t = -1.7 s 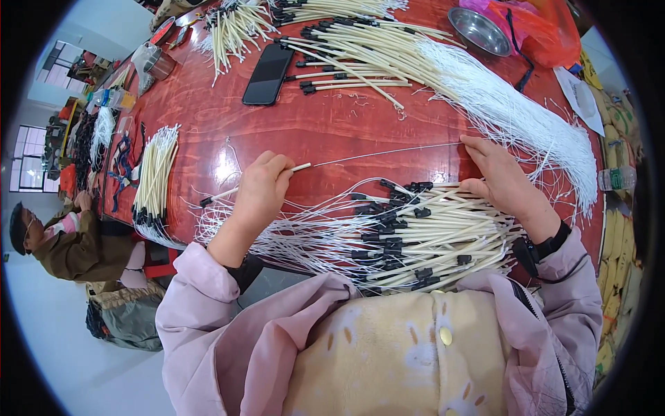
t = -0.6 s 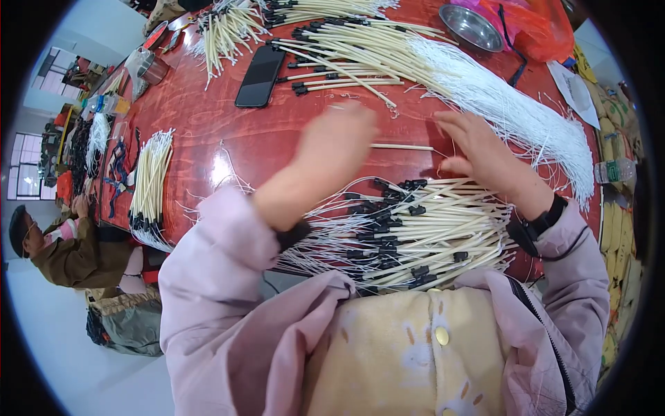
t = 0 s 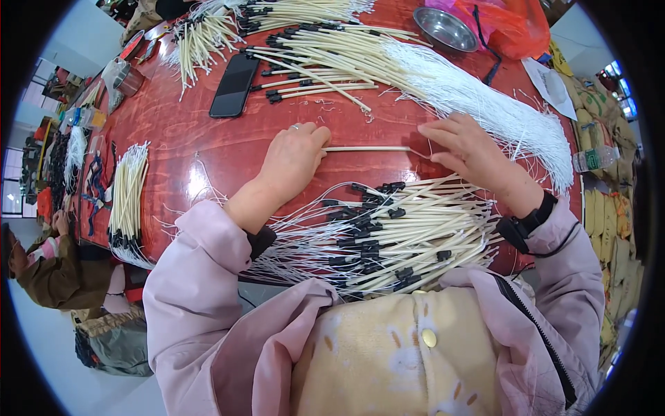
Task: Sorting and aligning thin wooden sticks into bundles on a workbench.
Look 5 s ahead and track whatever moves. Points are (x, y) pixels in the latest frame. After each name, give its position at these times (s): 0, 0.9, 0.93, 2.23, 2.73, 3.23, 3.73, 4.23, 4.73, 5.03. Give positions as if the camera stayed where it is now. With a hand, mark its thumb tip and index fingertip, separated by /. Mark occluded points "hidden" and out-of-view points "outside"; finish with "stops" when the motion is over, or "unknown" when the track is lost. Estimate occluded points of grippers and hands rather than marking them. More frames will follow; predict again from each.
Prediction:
cream stick with black tip: (351, 149) (352, 145) (352, 145) (381, 179) (472, 191) (456, 189) hidden hidden hidden hidden
thin white string: (419, 153) (410, 140) (412, 141) (310, 164) (340, 186) hidden hidden hidden hidden hidden
left hand: (322, 153)/(322, 144) (333, 146)/(332, 146) (331, 144)/(330, 144) (322, 170)/(321, 152) (196, 195)/(195, 192) (345, 149)/(341, 126) (418, 125)/(414, 121) (289, 166)/(288, 164) (279, 171)/(278, 170) (306, 132)/(302, 125)
right hand: (437, 164)/(424, 129) (424, 197)/(415, 142) (425, 193)/(416, 139) (407, 221)/(406, 203) (491, 212)/(494, 198) (494, 221)/(498, 176) (478, 207)/(479, 165) (438, 174)/(435, 133) (433, 203)/(432, 142) (433, 206)/(435, 143)

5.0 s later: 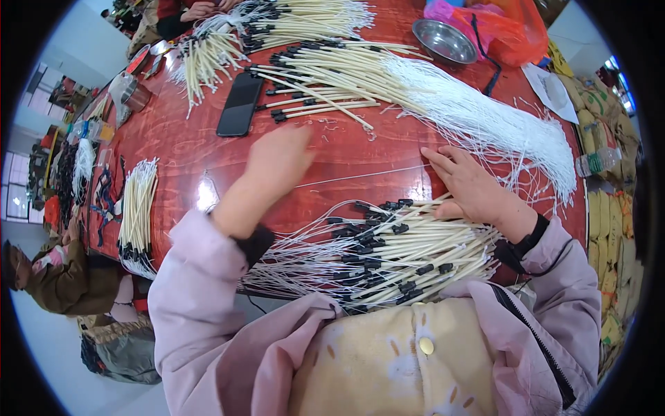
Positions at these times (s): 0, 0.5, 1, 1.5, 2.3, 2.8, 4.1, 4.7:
cream stick with black tip: (316, 94) (323, 95) (222, 205) (235, 221) (359, 173) (363, 177) (363, 177) hidden
thin white string: (359, 176) (363, 175) (355, 175) (351, 175) (321, 178) (300, 182) hidden hidden
left hand: (310, 151)/(306, 144) (378, 126)/(386, 121) (257, 188)/(262, 179) (265, 204)/(268, 196) (395, 175)/(389, 173) (303, 180)/(300, 172) (331, 193)/(329, 171) (397, 248)/(397, 223)
right hand: (435, 221)/(436, 158) (431, 223)/(437, 159) (429, 223)/(436, 156) (428, 224)/(435, 157) (424, 220)/(425, 158) (425, 182)/(415, 155) (520, 254)/(525, 224) (555, 194)/(555, 195)

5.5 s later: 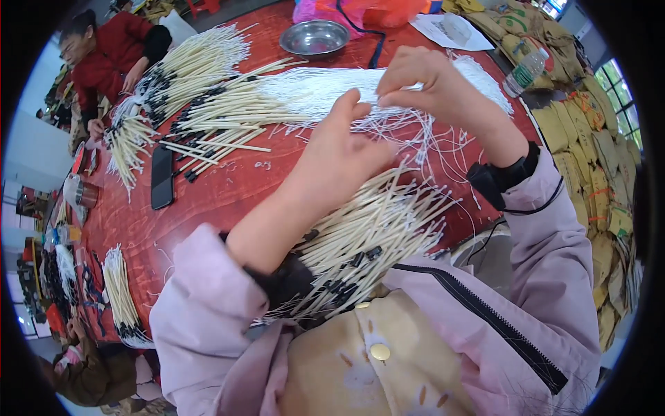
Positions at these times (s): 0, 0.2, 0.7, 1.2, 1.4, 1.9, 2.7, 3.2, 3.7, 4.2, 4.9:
cream stick with black tip: (220, 144) (220, 144) (220, 144) (220, 144) (220, 144) (220, 144) (220, 144) (231, 137) (180, 255) (186, 253) (187, 250)
thin white string: (376, 108) (345, 157) (348, 161) (311, 175) (310, 189) (284, 186) (278, 194) stops
left hand: (384, 143)/(371, 113) (354, 116)/(356, 109) (346, 98)/(364, 106) (239, 161)/(255, 163) (241, 188)/(251, 189) (232, 193)/(246, 194) (225, 211)/(216, 216) (260, 145)/(263, 136) (198, 237)/(198, 230) (205, 238)/(205, 231) (206, 234)/(207, 227)
right hand: (388, 99)/(383, 90) (366, 106)/(349, 80) (378, 157)/(362, 129) (439, 94)/(434, 81) (415, 111)/(402, 90) (360, 209)/(330, 154) (367, 209)/(343, 153) (362, 208)/(344, 155) (361, 209)/(344, 154) (359, 212)/(343, 153) (359, 214)/(343, 153)

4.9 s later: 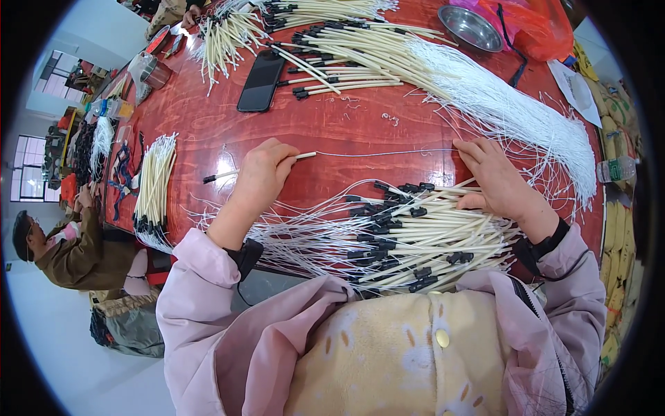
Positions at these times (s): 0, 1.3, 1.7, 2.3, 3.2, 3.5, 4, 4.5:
cream stick with black tip: (260, 166) (257, 156) (261, 152) (293, 160) (280, 155) (282, 151) (326, 146) (401, 145)
thin white string: (384, 153) (384, 150) (386, 149) (392, 189) (399, 159) (394, 149) (416, 147) (465, 157)
left hand: (291, 159)/(294, 152) (291, 149)/(294, 144) (295, 150)/(297, 144) (322, 163)/(324, 157) (351, 155)/(351, 147) (339, 149)/(335, 141) (374, 145)/(373, 136) (391, 107)/(388, 100)

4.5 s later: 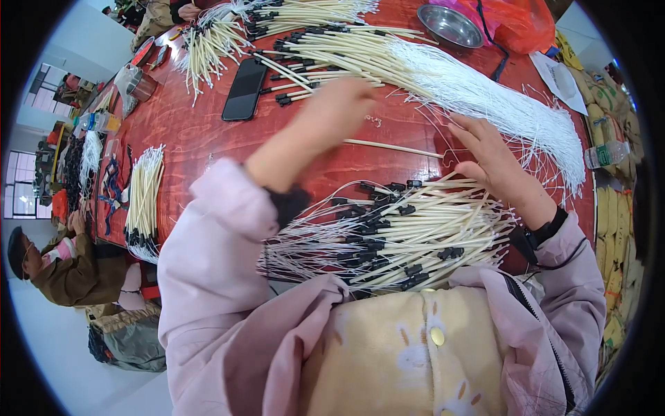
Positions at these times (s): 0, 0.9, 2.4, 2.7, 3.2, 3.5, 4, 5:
cream stick with black tip: (384, 146) (437, 155) hidden hidden hidden hidden hidden hidden
thin white string: (449, 154) (287, 151) hidden hidden hidden hidden hidden hidden
left hand: (372, 109)/(369, 103) (153, 162)/(156, 168) (439, 118)/(437, 107) (444, 167)/(443, 155) (413, 189)/(418, 175) (410, 203)/(417, 188) (404, 211)/(408, 192) (399, 206)/(390, 170)
right hand: (452, 173)/(451, 129) (500, 165)/(509, 161) (538, 190)/(537, 169) (515, 203)/(511, 183) (550, 173)/(547, 154) (524, 181)/(509, 163) (553, 171)/(552, 147) (552, 188)/(552, 160)

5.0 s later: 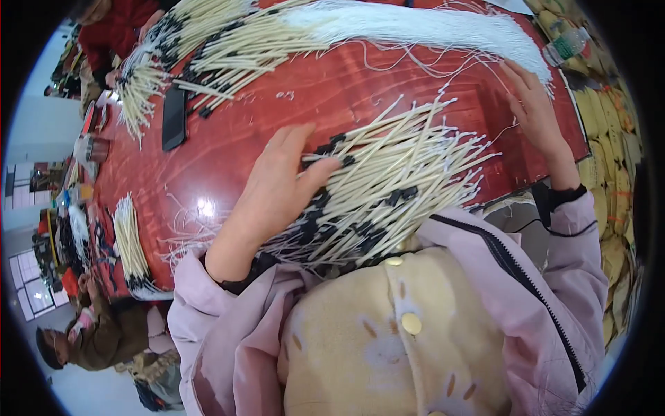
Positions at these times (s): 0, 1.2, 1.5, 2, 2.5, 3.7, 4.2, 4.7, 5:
pile of black-tipped sticks threaded with white strings: (348, 198) (331, 167) (328, 160) (328, 158) (341, 168) (339, 170) (341, 174) (339, 169) (342, 176)
left hand: (328, 166)/(310, 134) (358, 209)/(381, 136) (358, 198)/(374, 125) (365, 204)/(372, 129) (398, 167)/(408, 136) (372, 156)/(364, 144) (339, 168)/(325, 161) (368, 109)/(335, 93) (379, 166)/(341, 124)
right hand: (512, 93)/(500, 63) (453, 222)/(433, 199) (427, 258)/(403, 234) (392, 195)/(372, 226) (399, 178)/(373, 221) (405, 177)/(372, 225) (420, 166)/(369, 221) (424, 158)/(365, 209) (412, 159)/(365, 201)

